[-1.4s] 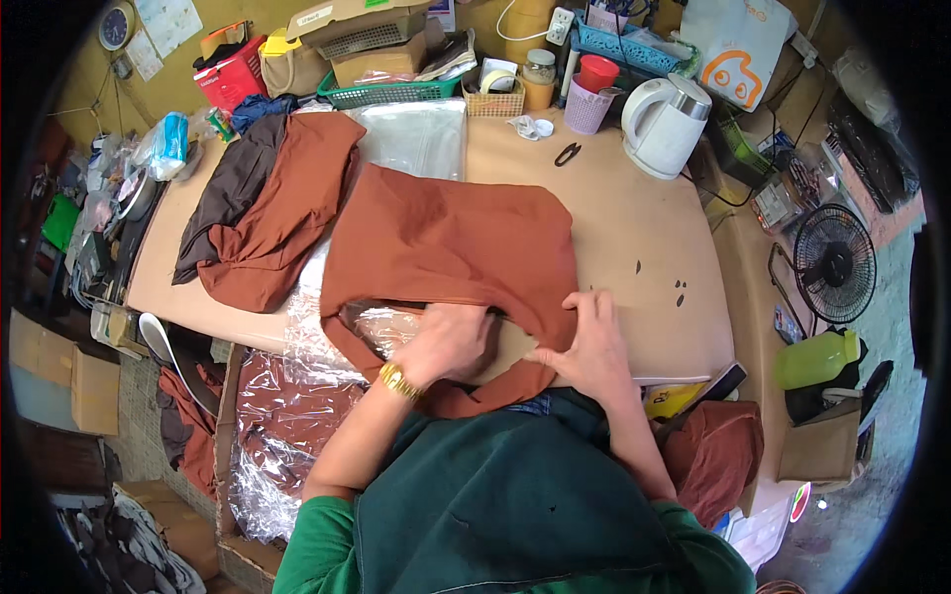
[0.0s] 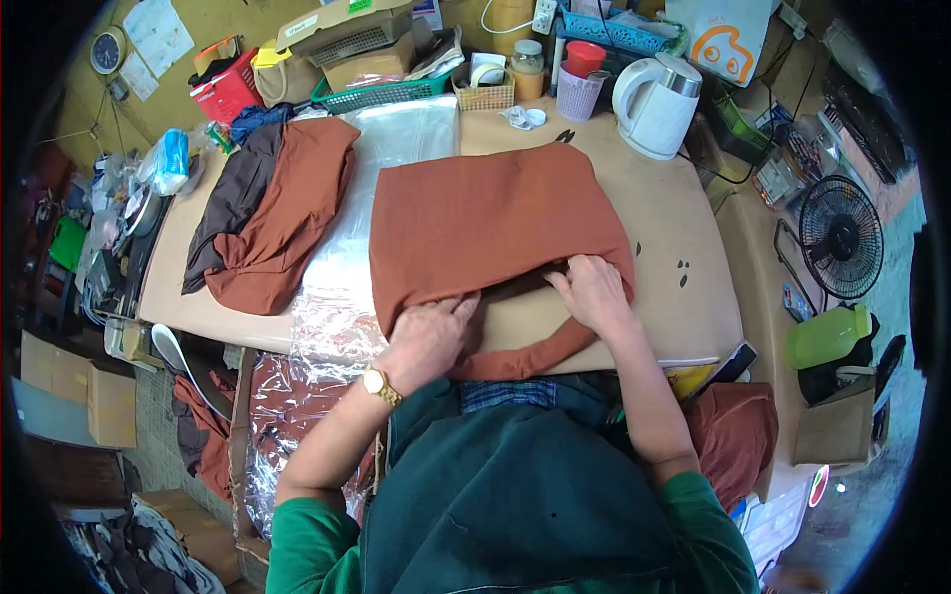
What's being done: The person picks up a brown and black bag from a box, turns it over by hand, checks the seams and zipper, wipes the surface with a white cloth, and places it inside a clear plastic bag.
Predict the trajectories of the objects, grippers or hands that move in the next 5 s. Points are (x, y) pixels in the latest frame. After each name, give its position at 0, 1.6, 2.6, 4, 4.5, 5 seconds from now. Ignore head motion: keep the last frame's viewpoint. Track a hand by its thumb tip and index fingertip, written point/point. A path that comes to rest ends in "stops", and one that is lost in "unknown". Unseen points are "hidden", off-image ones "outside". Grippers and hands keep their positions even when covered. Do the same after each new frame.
rust-brown shoulder bag: (498, 230) (522, 240) (503, 270) (500, 243) (492, 228) (479, 222)
left hand: (456, 333)/(462, 293) (462, 349)/(442, 338) (355, 285)/(336, 260) (406, 332)/(396, 328) (491, 306)/(470, 276) (513, 303)/(489, 309)
right hand: (560, 278)/(573, 278) (468, 352)/(471, 347) (651, 254)/(655, 248) (591, 326)/(595, 325) (575, 290)/(578, 293) (583, 279)/(573, 299)

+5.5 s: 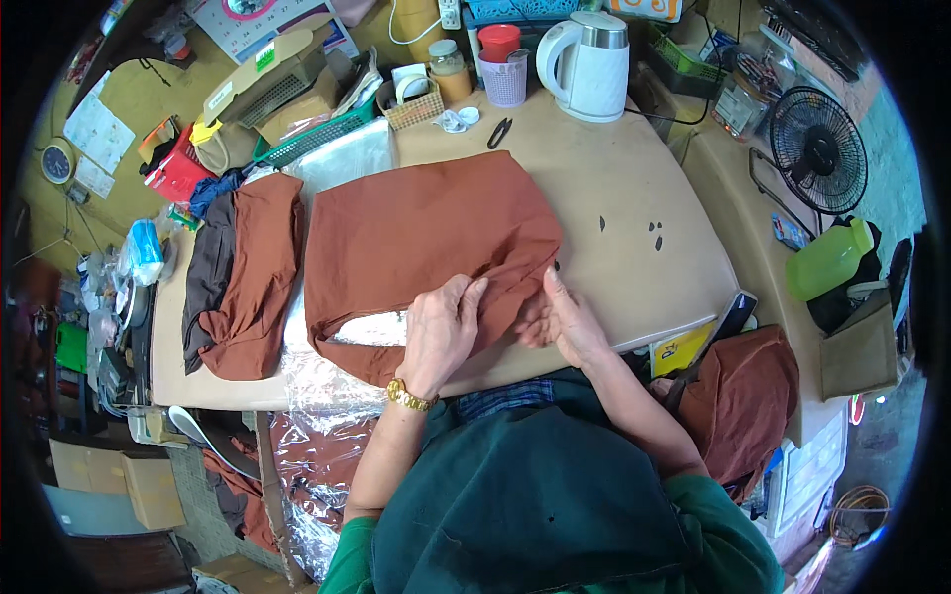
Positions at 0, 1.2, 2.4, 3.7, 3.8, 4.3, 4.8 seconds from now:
left hand: (483, 282)/(468, 301) (450, 361)/(429, 341) (455, 302)/(442, 313) (386, 308)/(416, 282) (405, 316)/(436, 294) (414, 330)/(438, 328) (431, 334)/(445, 328)
right hand: (537, 279)/(533, 304) (536, 261)/(533, 251) (488, 320)/(481, 318) (528, 291)/(532, 276) (475, 300)/(476, 282) (424, 286)/(444, 296) (430, 282)/(451, 290)

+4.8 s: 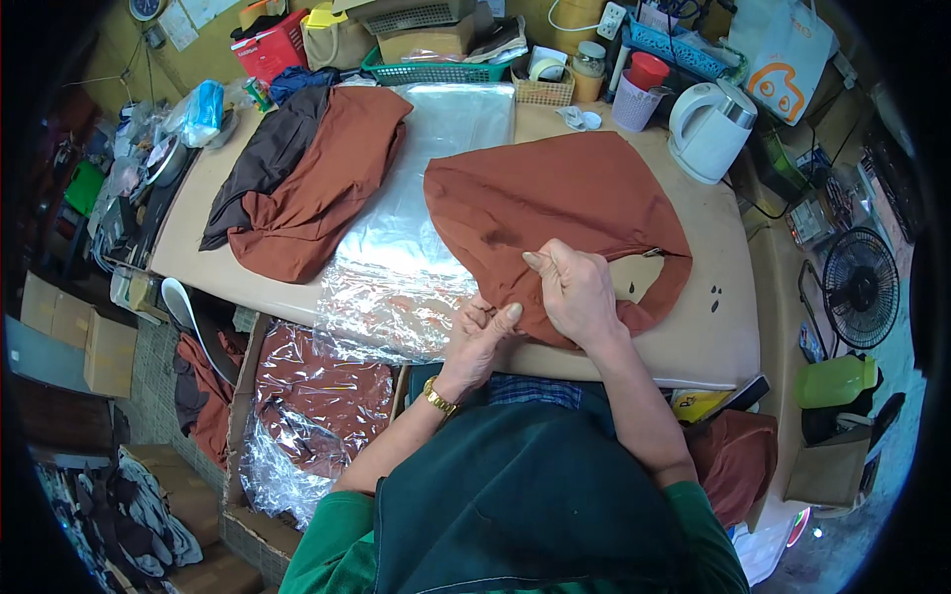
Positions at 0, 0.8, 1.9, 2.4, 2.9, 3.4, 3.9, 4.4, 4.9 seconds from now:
rust-brown shoulder bag: (550, 205) (549, 247) (590, 53) (541, 255) (539, 252) (531, 268) (514, 252) (544, 255) (534, 261)
left hand: (514, 304)/(525, 304) (375, 297)/(406, 327) (306, 46)/(324, 24) (421, 312)/(410, 273) (410, 250)/(413, 259) (431, 257)/(421, 242) (605, 287)/(605, 248) (539, 281)/(527, 231) (413, 307)/(418, 300)
right hand: (533, 255)/(548, 270) (638, 317)/(635, 316) (808, 139)/(800, 127) (670, 307)/(676, 298) (651, 258)/(652, 262) (653, 266)/(664, 259) (627, 335)/(631, 319) (627, 312)/(639, 291) (646, 328)/(648, 326)

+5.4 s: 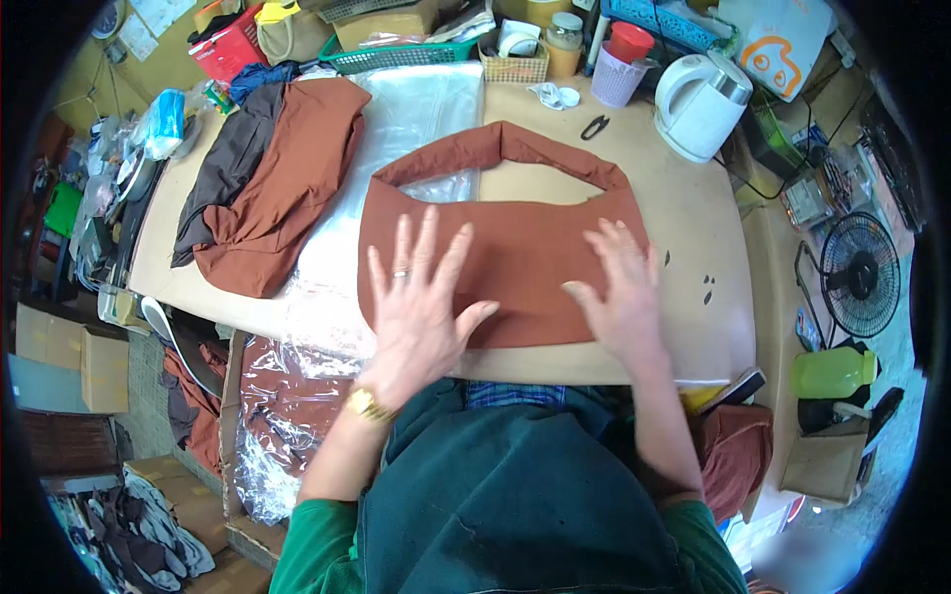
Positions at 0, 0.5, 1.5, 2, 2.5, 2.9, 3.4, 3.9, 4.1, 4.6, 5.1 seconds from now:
rust-brown shoulder bag: (508, 264) (506, 295) (508, 292) (513, 292) (510, 291) (509, 296) (511, 294) (512, 290) (507, 290) (489, 301) (491, 294)
left hand: (473, 305)/(454, 229) (468, 319)/(413, 257) (517, 337)/(494, 270) (517, 334)/(494, 267) (519, 333)/(496, 267) (518, 332)/(495, 266) (520, 331)/(496, 267) (520, 332)/(496, 267) (494, 307)/(478, 257) (431, 254)/(422, 243) (434, 251)/(423, 242)
right hand: (575, 285)/(592, 238) (552, 334)/(576, 276) (556, 291)/(569, 234) (499, 235)/(500, 221) (475, 169)/(475, 168) (472, 230)/(471, 230) (466, 232)/(471, 227) (486, 178)/(488, 187) (477, 229)/(479, 220) (462, 246)/(458, 228) (503, 186)/(507, 208)

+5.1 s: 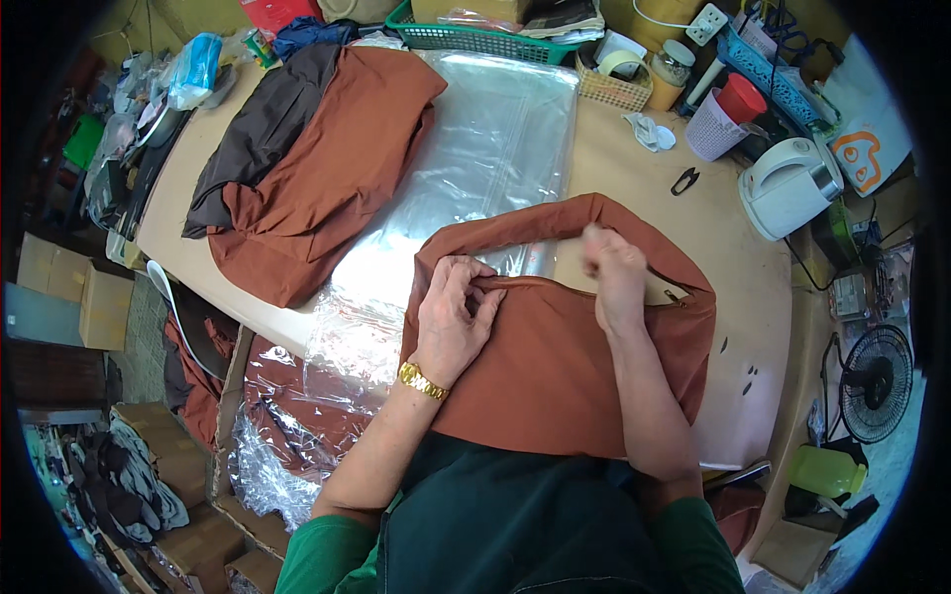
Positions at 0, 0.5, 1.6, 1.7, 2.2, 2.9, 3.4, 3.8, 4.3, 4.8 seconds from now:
rust-brown shoulder bag: (550, 353) (542, 360) (547, 356) (548, 357) (553, 348) (568, 354) (568, 369) stops
small white cloth: (645, 131) (645, 131) (645, 131) (645, 131) (645, 131) (659, 120) (616, 310) (592, 301) (574, 280) (582, 285)
left hand: (496, 292)/(487, 281) (485, 297)/(481, 297) (489, 296)/(484, 294) (489, 296)/(484, 295) (492, 291)/(485, 279) (573, 399)/(587, 336) (591, 409)/(588, 339) stops
right hand: (588, 235)/(586, 261) (533, 279)/(534, 273) (546, 267)/(548, 270) (561, 252)/(565, 260) (593, 226)/(590, 236) (658, 127)/(659, 119) (608, 338)/(601, 333) (590, 325)/(584, 323) (580, 308)/(574, 306) (587, 313)/(584, 312)

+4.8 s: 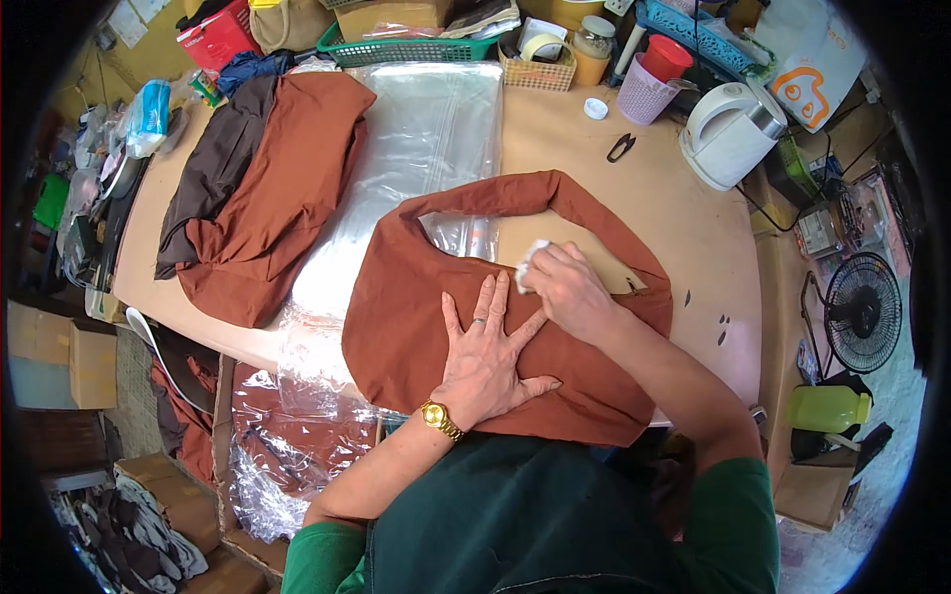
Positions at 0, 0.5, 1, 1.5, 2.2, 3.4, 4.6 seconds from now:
small white cloth: (529, 263) (550, 270) (591, 112) (611, 112) (519, 282) stops
right hand: (541, 290)/(536, 288) (562, 286)/(559, 285) (596, 101)/(597, 101) (610, 108)/(614, 110) (535, 288)/(528, 287) (537, 291)/(526, 290) (530, 294)/(523, 288)

